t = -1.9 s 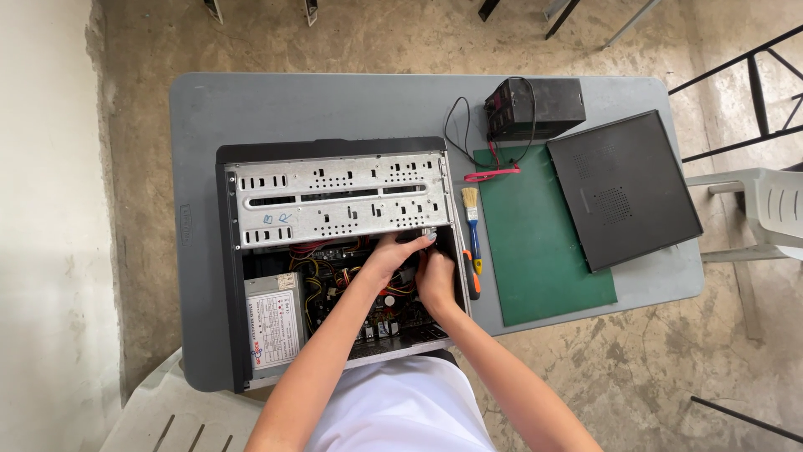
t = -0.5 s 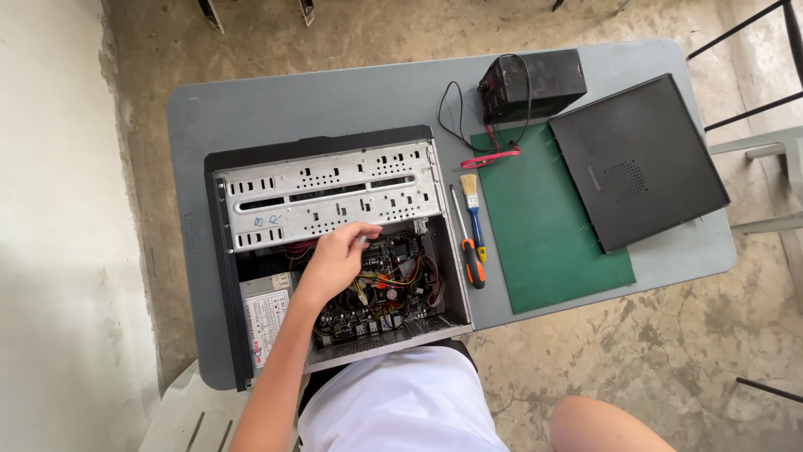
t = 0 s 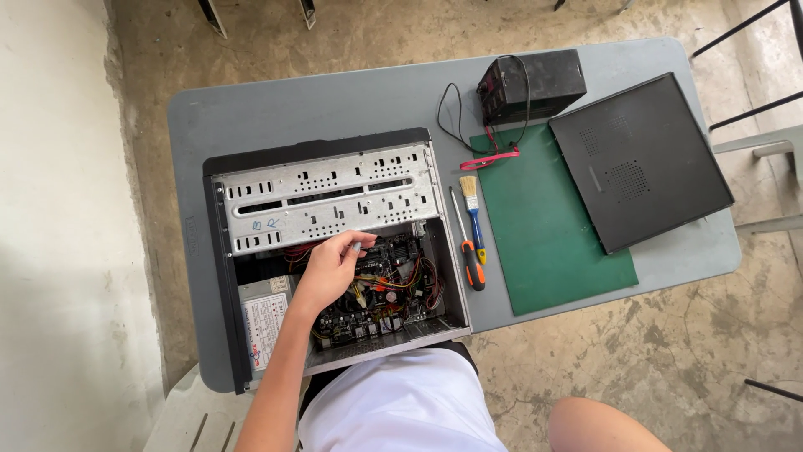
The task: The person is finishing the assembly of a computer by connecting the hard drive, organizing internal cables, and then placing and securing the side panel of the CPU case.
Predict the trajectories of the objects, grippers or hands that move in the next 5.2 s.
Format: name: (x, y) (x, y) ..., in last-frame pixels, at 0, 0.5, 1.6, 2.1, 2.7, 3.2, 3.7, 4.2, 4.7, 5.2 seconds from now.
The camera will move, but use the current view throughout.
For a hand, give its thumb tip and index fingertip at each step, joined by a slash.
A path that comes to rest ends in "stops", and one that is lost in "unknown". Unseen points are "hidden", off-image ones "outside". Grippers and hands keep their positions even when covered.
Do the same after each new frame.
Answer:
red SATA data cable: (491, 157) (491, 157) (514, 188) (523, 231) (363, 343) (428, 343) (409, 326) (417, 342) (378, 358) (388, 369)
left hand: (354, 248)/(373, 240) (416, 268)/(418, 264) (411, 287)/(421, 285) (398, 271)/(412, 278) (335, 272)/(346, 280) (413, 333)/(408, 325) (359, 296)/(347, 255) (385, 330)/(417, 305) (380, 319)/(396, 287) (355, 348)/(358, 346)

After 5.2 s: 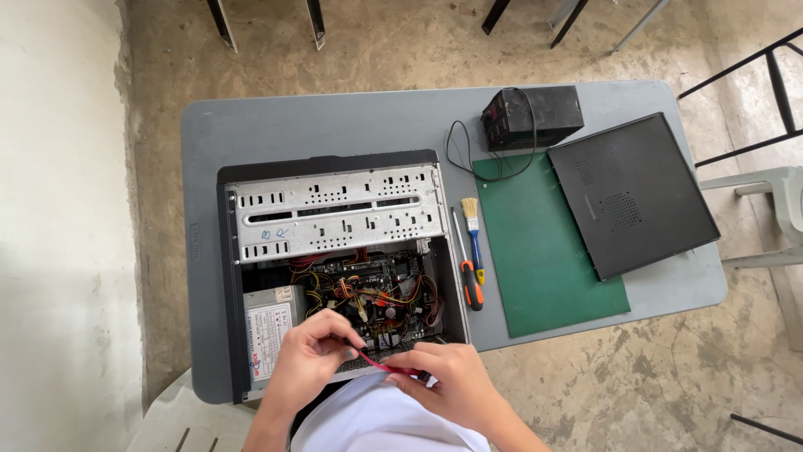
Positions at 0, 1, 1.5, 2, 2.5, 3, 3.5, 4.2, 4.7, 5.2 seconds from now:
red SATA data cable: (391, 369) (436, 319) (393, 304) (398, 297) (396, 300) (391, 306) (414, 326) (414, 335) (410, 326) (412, 305)
left hand: (356, 351)/(360, 347) (378, 291)/(380, 266) (357, 317)/(366, 296) (357, 316)/(366, 295) (359, 315)/(367, 293) (362, 314)/(366, 295) (399, 287)/(408, 279) (407, 292)/(405, 297) (394, 271)/(398, 255) (433, 244)/(418, 237)
right hand: (389, 376)/(386, 364) (399, 277)/(390, 274) (387, 268)/(377, 261) (387, 266)/(375, 255) (387, 264)/(376, 256) (405, 282)/(396, 258) (424, 293)/(416, 290) (410, 315)/(406, 298) (418, 286)/(414, 284) (423, 267)/(423, 267)

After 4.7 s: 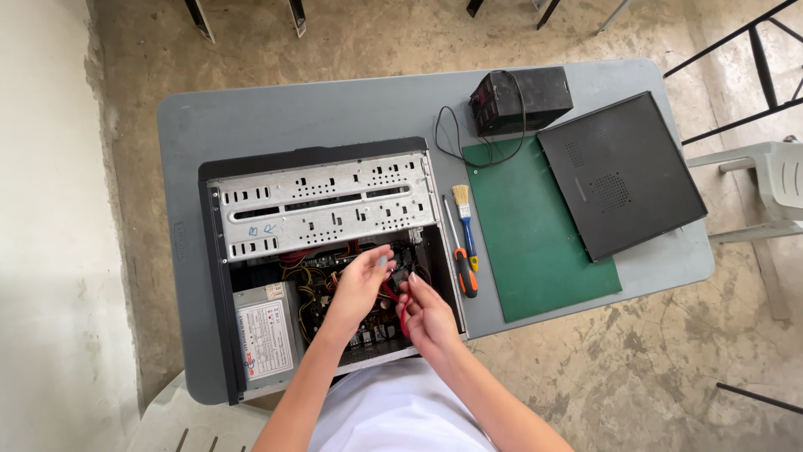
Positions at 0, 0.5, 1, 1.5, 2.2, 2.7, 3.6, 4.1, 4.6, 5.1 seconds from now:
red SATA data cable: (404, 319) (406, 297) (406, 293) (401, 299) (393, 291) (395, 293) (398, 295) stops
left hand: (385, 265)/(389, 248) (424, 236)/(409, 229) (422, 237)/(410, 227) (408, 252)/(406, 252) (414, 258)/(409, 258) (406, 253)/(410, 250) (422, 231)/(406, 230) (426, 233)/(408, 232) (424, 233)/(408, 230) (386, 282)/(394, 264)
right hand: (411, 279)/(407, 277) (415, 259)/(415, 259) (415, 267)/(415, 261) (413, 271)/(406, 271) (404, 278)/(409, 276) (412, 273)/(411, 268) (426, 269)/(425, 264) (419, 260)/(421, 259) (419, 258)/(421, 257) (414, 338)/(418, 337)

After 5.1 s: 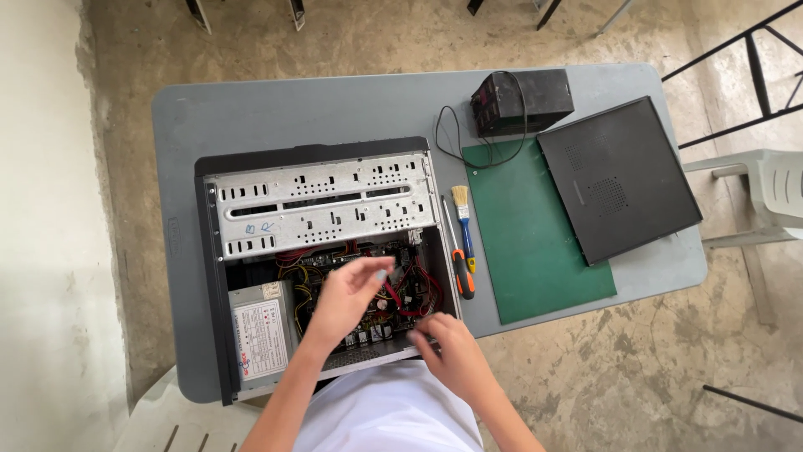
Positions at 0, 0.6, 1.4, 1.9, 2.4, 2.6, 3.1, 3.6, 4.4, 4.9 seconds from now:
black vented case side panel: (619, 180) (619, 180) (619, 180) (619, 180) (619, 180) (619, 180) (621, 176) (623, 178) (632, 196) (369, 254)
paintbrush with blue and yellow handle: (465, 227) (465, 227) (465, 227) (465, 227) (465, 227) (465, 227) (465, 227) (465, 227) (465, 227) (491, 230)
left hand: (385, 279)/(393, 261) (403, 296)/(388, 307) (298, 299)/(238, 279) (252, 295)/(174, 270) (230, 287)/(210, 286) (230, 285)/(209, 285) (229, 283)/(206, 287) (231, 283)/(210, 289) (327, 260)/(333, 235) (233, 302)/(231, 342)
right hand: (411, 336)/(415, 335) (467, 341)/(464, 336) (474, 298)/(504, 266) (438, 268)/(465, 226) (470, 267)/(476, 271) (468, 269)/(481, 268) (625, 244)/(612, 253) (635, 246)/(629, 250) (685, 296)/(678, 310) (521, 263)/(510, 265)

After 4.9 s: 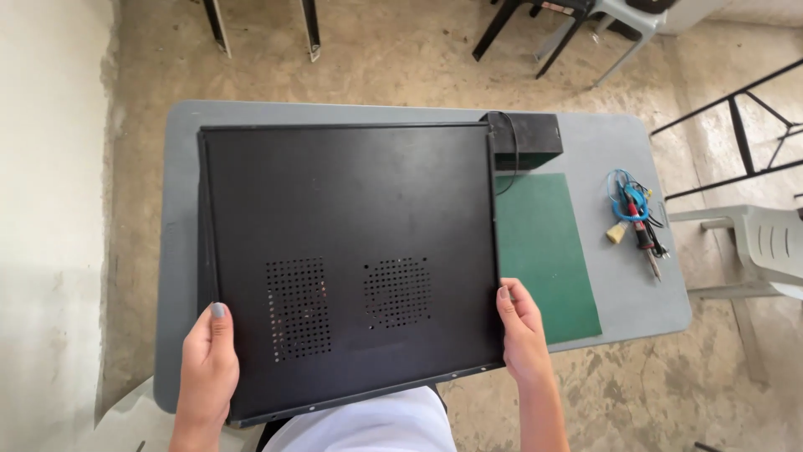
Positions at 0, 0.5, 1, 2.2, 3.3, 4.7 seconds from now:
black vented case side panel: (355, 266) (319, 281) (341, 278) (395, 294) (450, 187) (318, 312)
paintbrush with blue and yellow handle: (479, 256) (516, 262) (576, 272) (492, 209) hidden (479, 311)
left hand: (218, 304)/(212, 344) (203, 333)/(203, 372) (231, 322)/(234, 357) (285, 345)/(284, 378) (316, 257)/(346, 260) (186, 321)/(189, 303)
right hand: (502, 289)/(492, 291) (472, 276)/(477, 276) (639, 276)/(618, 278) (505, 207)/(523, 227) (510, 280)/(536, 241) (451, 300)/(455, 289)

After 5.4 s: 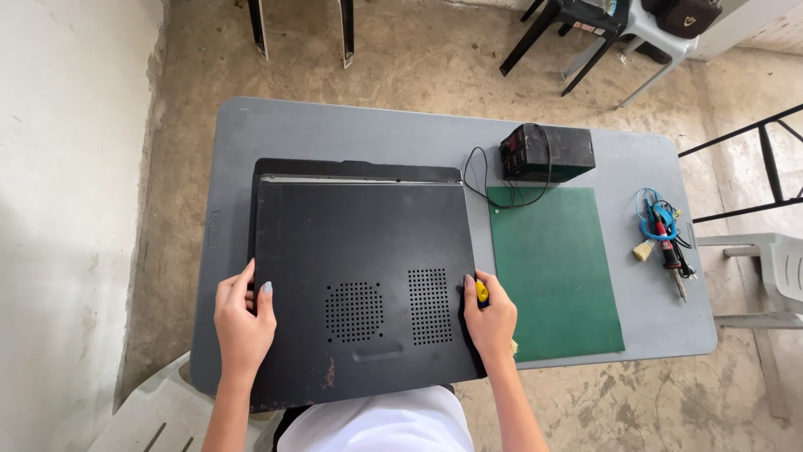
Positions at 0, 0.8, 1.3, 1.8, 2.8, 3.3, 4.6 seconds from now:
black vented case side panel: (366, 290) (366, 278) (365, 276) (363, 274) (364, 273) (365, 276) (379, 275)
paintbrush with blue and yellow handle: (487, 301) (485, 307) (474, 336) (476, 334) (476, 358) (480, 363) (344, 292)
left hand: (265, 287)/(252, 263) (271, 275)/(263, 249) (303, 412)/(266, 304) (297, 392)/(245, 316) (288, 388)/(251, 322) (287, 384)/(258, 329) (326, 388)/(283, 340)
right hand: (470, 280)/(471, 277) (464, 277)/(469, 271) (449, 368)/(477, 292) (443, 354)/(469, 290) (438, 376)/(476, 307) (443, 371)/(474, 316) (357, 273)/(338, 284)

